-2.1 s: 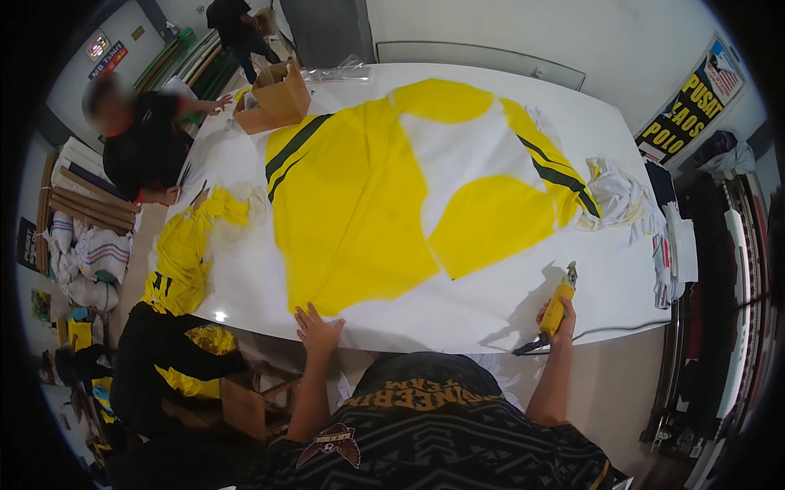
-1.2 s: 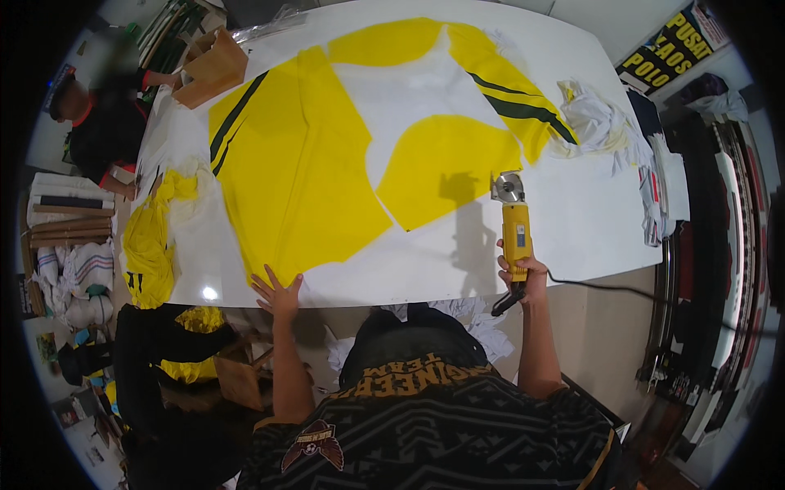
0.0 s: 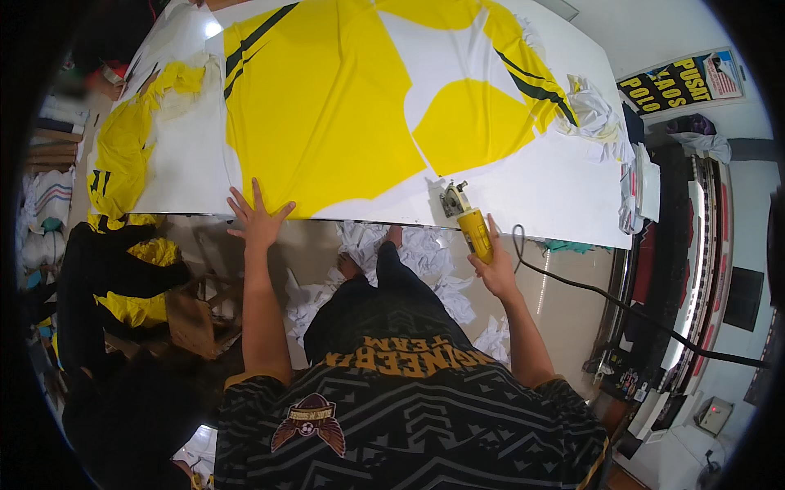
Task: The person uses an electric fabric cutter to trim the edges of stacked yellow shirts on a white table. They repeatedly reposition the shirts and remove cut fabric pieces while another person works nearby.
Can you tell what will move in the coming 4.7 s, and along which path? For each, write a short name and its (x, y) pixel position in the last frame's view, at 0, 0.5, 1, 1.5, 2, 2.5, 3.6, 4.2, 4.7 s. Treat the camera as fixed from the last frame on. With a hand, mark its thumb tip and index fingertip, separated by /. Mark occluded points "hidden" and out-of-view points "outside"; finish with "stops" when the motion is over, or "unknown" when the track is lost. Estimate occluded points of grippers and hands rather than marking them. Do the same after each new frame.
yellow electric fabric cutter: (473, 230) (460, 205) (449, 181) (429, 155) (425, 134) (432, 116) (435, 126) (432, 118) (428, 116)
left hand: (293, 205)/(254, 179) (296, 208)/(255, 180) (297, 214)/(254, 186) (294, 221)/(252, 193) (287, 184)/(255, 156) (259, 154)/(244, 133) (274, 169)/(251, 145) (303, 185)/(274, 150) (302, 193)/(273, 156)
right hand: (471, 258)/(486, 220) (462, 232)/(471, 187) (453, 208)/(458, 162) (434, 183)/(441, 138) (419, 160)/(442, 120) (418, 136)/(449, 107) (432, 150)/(451, 109) (435, 147)/(444, 104) (432, 144)/(441, 102)

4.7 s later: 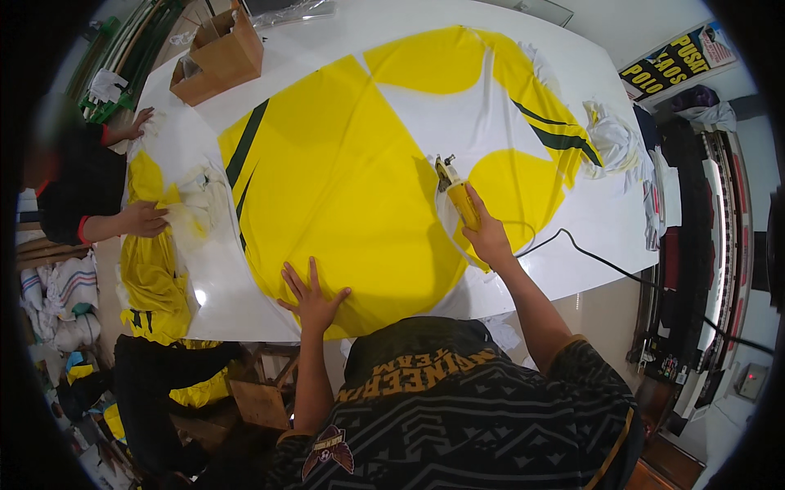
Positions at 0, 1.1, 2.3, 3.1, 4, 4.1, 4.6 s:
yellow electric fabric cutter: (460, 202) (407, 100) (523, 75) (620, 196) (583, 198) (582, 198) (548, 214)
yellow shirt body panel with dark stripes: (336, 198) (336, 196) (334, 199) (350, 179) (361, 231) (380, 233) (354, 103)
yellow and white fabric with sleeve panels: (505, 129) (505, 129) (528, 138) (551, 134) stops
left hand: (350, 292)/(310, 260) (360, 304)/(319, 273) (345, 295)/(308, 259) (441, 192)/(427, 171) (421, 260)/(422, 234) (437, 273)/(450, 249) (380, 149)/(351, 128)
right hand: (468, 231)/(471, 185) (415, 124)/(414, 83) (514, 93)/(529, 68) (613, 205)/(624, 188) (581, 210)/(588, 186) (579, 210)/(586, 187) (545, 230)/(552, 199)

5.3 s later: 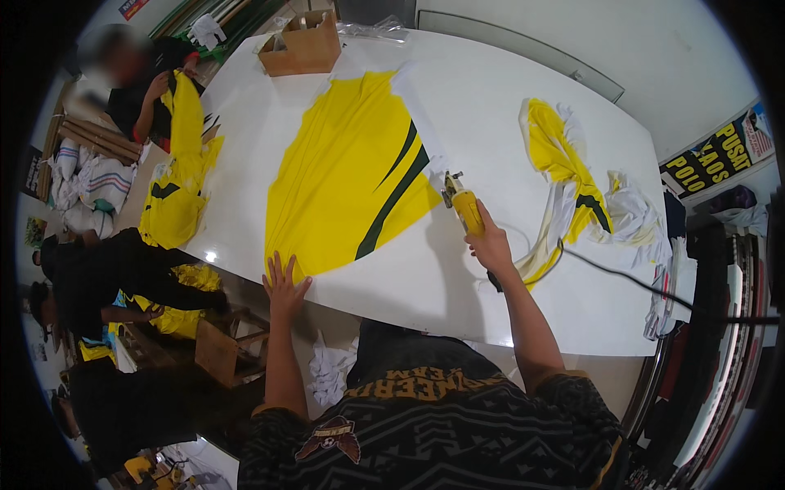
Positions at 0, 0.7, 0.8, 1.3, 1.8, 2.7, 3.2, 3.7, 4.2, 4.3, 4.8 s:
yellow electric fabric cutter: (467, 212) (485, 333) (482, 349) (471, 338) (473, 325) (471, 217) (465, 157) (446, 90) (466, 151) (473, 180) (451, 271)
yellow shirt body panel with dark stripes: (350, 174) (369, 194) (370, 198) (366, 203) (367, 204) (366, 204) (367, 197) (357, 199) (320, 203) stops
left hand: (309, 280)/(292, 256) (305, 280)/(288, 265) (302, 281)/(281, 263) (305, 281)/(284, 254) (307, 284)/(285, 256) (309, 294)/(283, 262) (336, 289)/(307, 258) (369, 301)/(337, 267) (276, 304)/(268, 261) (297, 287)/(289, 247) (354, 280)/(346, 238)
right hand: (469, 240)/(481, 200) (477, 359)/(503, 324) (471, 375)/(498, 342) (464, 362)/(487, 329) (464, 348)/(490, 314) (468, 243)/(484, 203) (464, 177)/(475, 141) (443, 106)/(457, 81) (459, 171)/(479, 143) (464, 199)/(486, 170) (447, 300)/(466, 261)

